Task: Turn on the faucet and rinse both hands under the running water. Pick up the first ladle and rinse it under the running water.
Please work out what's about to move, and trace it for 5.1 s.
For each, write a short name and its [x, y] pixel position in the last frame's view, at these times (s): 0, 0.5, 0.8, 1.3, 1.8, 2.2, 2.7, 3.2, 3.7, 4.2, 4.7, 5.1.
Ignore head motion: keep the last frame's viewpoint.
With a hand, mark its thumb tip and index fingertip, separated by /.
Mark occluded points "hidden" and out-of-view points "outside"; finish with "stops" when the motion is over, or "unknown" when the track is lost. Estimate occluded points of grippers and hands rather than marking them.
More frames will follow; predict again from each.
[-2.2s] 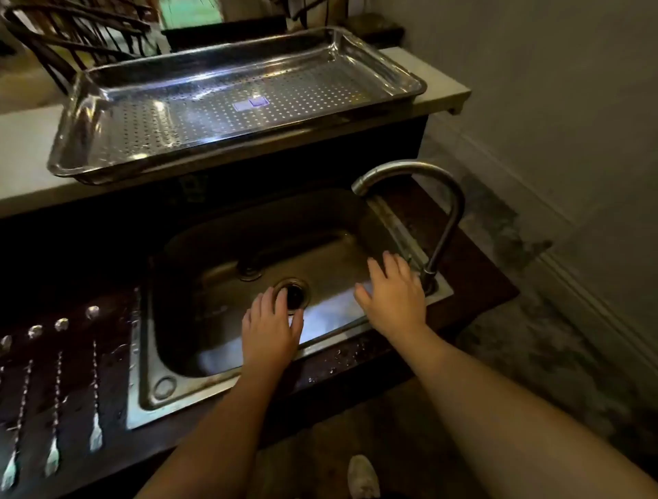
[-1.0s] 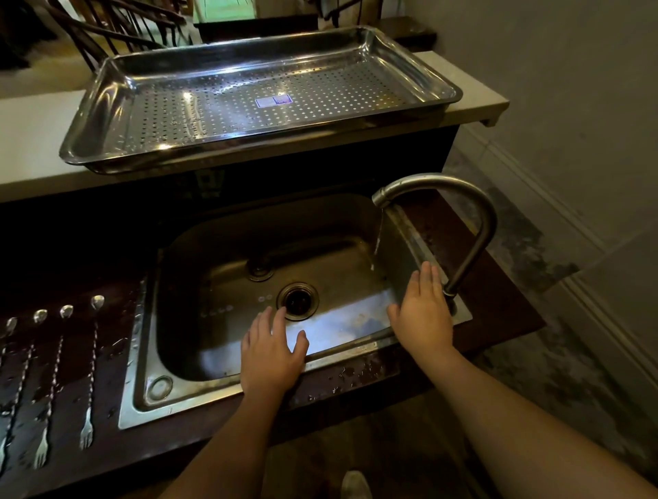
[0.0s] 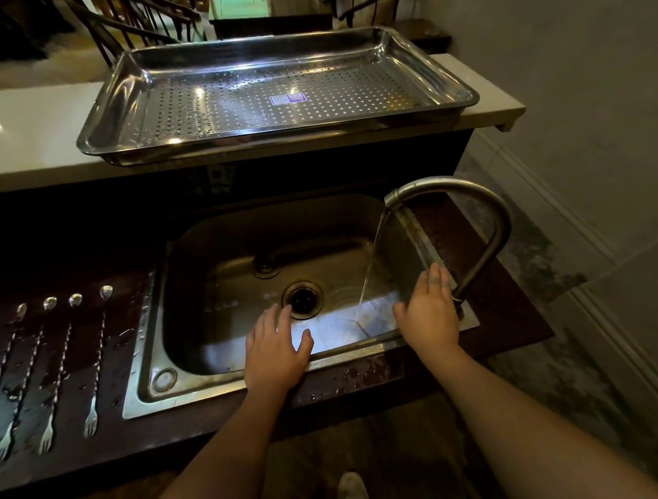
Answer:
twisted steel bar spoon with fork end: [100, 360] [100, 360] [100, 360] [100, 360] [100, 360] [100, 360] [100, 360] [100, 353] [106, 352] [99, 346] [191, 326] [253, 298]
left hand: [305, 332]/[286, 307] [304, 333]/[286, 308] [305, 332]/[285, 308] [304, 332]/[285, 307] [306, 331]/[285, 304] [200, 315]/[183, 292] [81, 353]/[74, 361] [88, 372]/[94, 370] [79, 377]/[94, 371] [63, 373]/[75, 370] [143, 343]/[158, 332] [264, 302]/[264, 315]
right hand: [399, 297]/[430, 269] [402, 298]/[430, 266] [403, 297]/[430, 266] [407, 294]/[433, 267] [400, 298]/[425, 266] [276, 320]/[295, 290] [115, 317]/[132, 319] [91, 335]/[91, 346] [103, 335]/[114, 338] [100, 331]/[94, 336] [218, 300]/[212, 304] [300, 288]/[293, 289]

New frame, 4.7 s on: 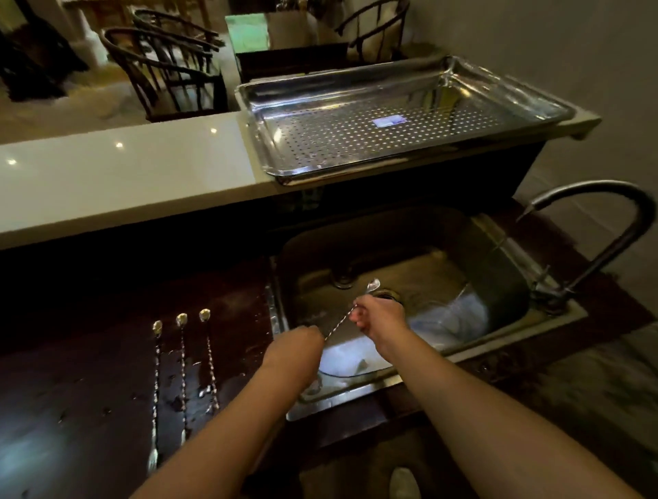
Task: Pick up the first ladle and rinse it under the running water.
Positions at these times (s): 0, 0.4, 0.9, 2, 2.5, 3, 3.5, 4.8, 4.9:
twisted steel bar spoon with fork end: [334, 330] [391, 301] [420, 293] [421, 283] [422, 289] [421, 291] [455, 282] [543, 260] [542, 261]
left hand: [303, 347]/[308, 337] [416, 301]/[416, 313] [417, 284]/[421, 286] [417, 276]/[421, 277] [416, 280]/[420, 280] [418, 285]/[424, 285] [450, 277]/[456, 282] [501, 263]/[506, 266] [497, 263]/[505, 267]
right hand: [354, 305]/[352, 308] [427, 290]/[424, 290] [455, 288]/[453, 290] [468, 278]/[463, 284] [469, 280]/[468, 287] [442, 284]/[446, 293] [475, 273]/[474, 284] [547, 252]/[537, 258] [547, 252]/[538, 258]

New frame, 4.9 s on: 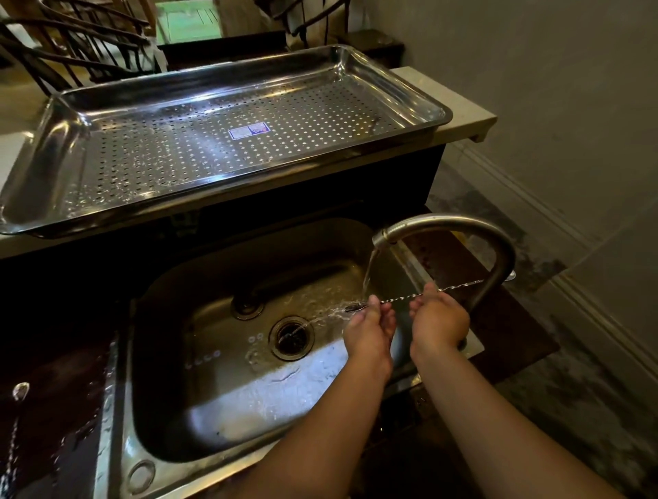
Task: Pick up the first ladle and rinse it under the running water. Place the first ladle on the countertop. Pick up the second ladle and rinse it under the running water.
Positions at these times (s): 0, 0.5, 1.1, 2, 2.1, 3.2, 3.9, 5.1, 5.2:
twisted steel bar spoon with fork end: [427, 293] [419, 296] [324, 321] [115, 389] [95, 398] [68, 444] [68, 437] stops
twisted steel bar spoon with fork end: [11, 458] [11, 458] [11, 458] [11, 458] [11, 458] [11, 458] [22, 480] [146, 370] [168, 362]
left hand: [376, 299]/[385, 304] [353, 303]/[372, 308] [308, 325]/[302, 325] [89, 410]/[102, 403] [71, 422]/[85, 420] [6, 464]/[10, 467] outside [88, 402]/[106, 393] [113, 389]/[129, 380]
right hand: [430, 284]/[417, 293] [417, 291]/[404, 296] [319, 318]/[310, 331] [109, 375]/[99, 398] [86, 387]/[74, 413] [37, 422]/[44, 436] [6, 455]/[15, 457] [164, 344]/[160, 363] [194, 330]/[188, 352]

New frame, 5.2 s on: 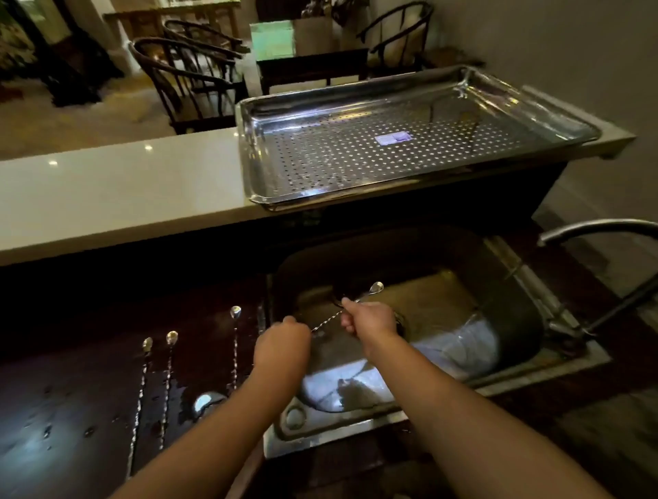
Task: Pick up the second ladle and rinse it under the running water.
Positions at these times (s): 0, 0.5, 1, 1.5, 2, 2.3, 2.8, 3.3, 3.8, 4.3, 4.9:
twisted steel bar spoon with fork end: [321, 325] [386, 304] [408, 304] [417, 309] [419, 308] [420, 309] [432, 312] [481, 303] [554, 298] [551, 301] [438, 311]
left hand: [289, 338]/[294, 335] [387, 308]/[381, 317] [397, 301]/[403, 301] [409, 304]/[413, 306] [410, 305]/[415, 307] [414, 306]/[418, 306] [420, 309]/[425, 308] [461, 302]/[462, 303] [506, 297]/[511, 299] [492, 295]/[499, 299] [392, 316]/[402, 322]
right hand: [342, 302]/[344, 318] [414, 296]/[413, 299] [436, 296]/[435, 301] [448, 301]/[448, 307] [470, 301]/[466, 311] [486, 301]/[470, 310] [452, 307]/[448, 316] [506, 295]/[501, 305] [557, 291]/[537, 297] [553, 293]/[533, 298] [437, 304]/[430, 315]

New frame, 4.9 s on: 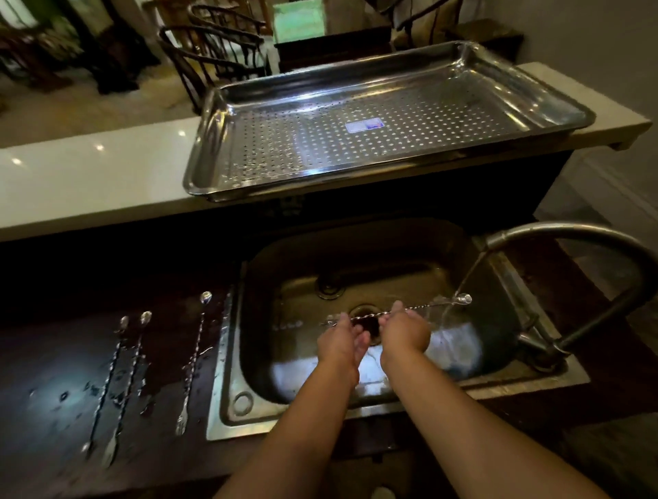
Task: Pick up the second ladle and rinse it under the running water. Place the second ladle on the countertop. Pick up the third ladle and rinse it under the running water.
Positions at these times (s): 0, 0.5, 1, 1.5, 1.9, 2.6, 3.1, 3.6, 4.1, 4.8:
twisted steel bar spoon with fork end: [396, 312] [286, 324] [190, 361] [167, 377] [167, 375] [168, 364] stops
twisted steel bar spoon with fork end: [128, 388] [128, 388] [128, 388] [128, 388] [128, 388] [131, 384] [128, 385] [174, 349] [275, 333] [334, 302]
left hand: [347, 314]/[357, 321] [266, 331]/[268, 331] [168, 371]/[177, 374] [144, 396]/[153, 398] [142, 382]/[142, 387] [106, 416]/[118, 407] [112, 415]/[122, 406] [164, 366]/[163, 374] [263, 336]/[259, 339] [321, 296]/[330, 295]
right hand: [397, 305]/[386, 315] [296, 307]/[286, 321] [182, 339]/[182, 348] [165, 356]/[160, 366] [153, 347]/[158, 357] [138, 352]/[141, 357] [137, 352]/[131, 359] [182, 309]/[187, 320] [302, 300]/[296, 307] [368, 297]/[364, 299]

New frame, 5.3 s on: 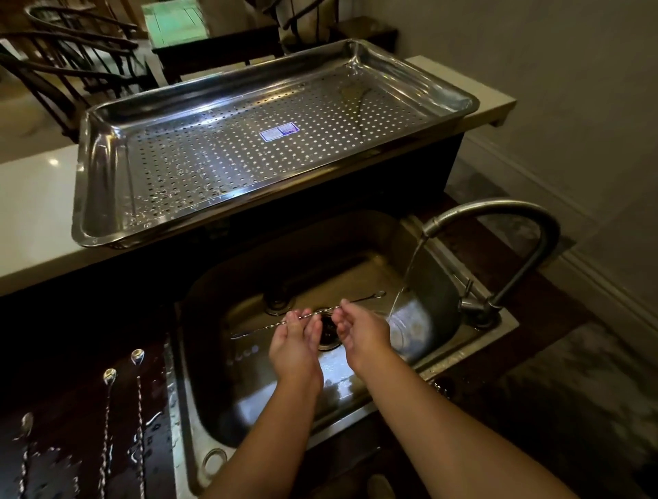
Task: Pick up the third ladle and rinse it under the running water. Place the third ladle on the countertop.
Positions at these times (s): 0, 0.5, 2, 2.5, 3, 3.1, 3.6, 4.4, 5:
twisted steel bar spoon with fork end: [308, 316] [333, 316] [400, 294] [447, 282] [466, 282] [466, 283] [373, 306] [206, 389] [70, 492]
left hand: [292, 312]/[302, 310] [311, 313]/[321, 314] [374, 298]/[379, 298] [418, 285]/[424, 286] [392, 283]/[413, 284] [387, 284]/[409, 286] [331, 316]/[334, 317] [189, 407]/[196, 402] outside
right hand: [339, 305]/[337, 308] [365, 305]/[362, 309] [418, 283]/[415, 293] [454, 277]/[444, 279] [473, 277]/[464, 275] [469, 279]/[461, 276] [378, 297]/[368, 307] [217, 363]/[210, 378] [63, 454]/[79, 469]

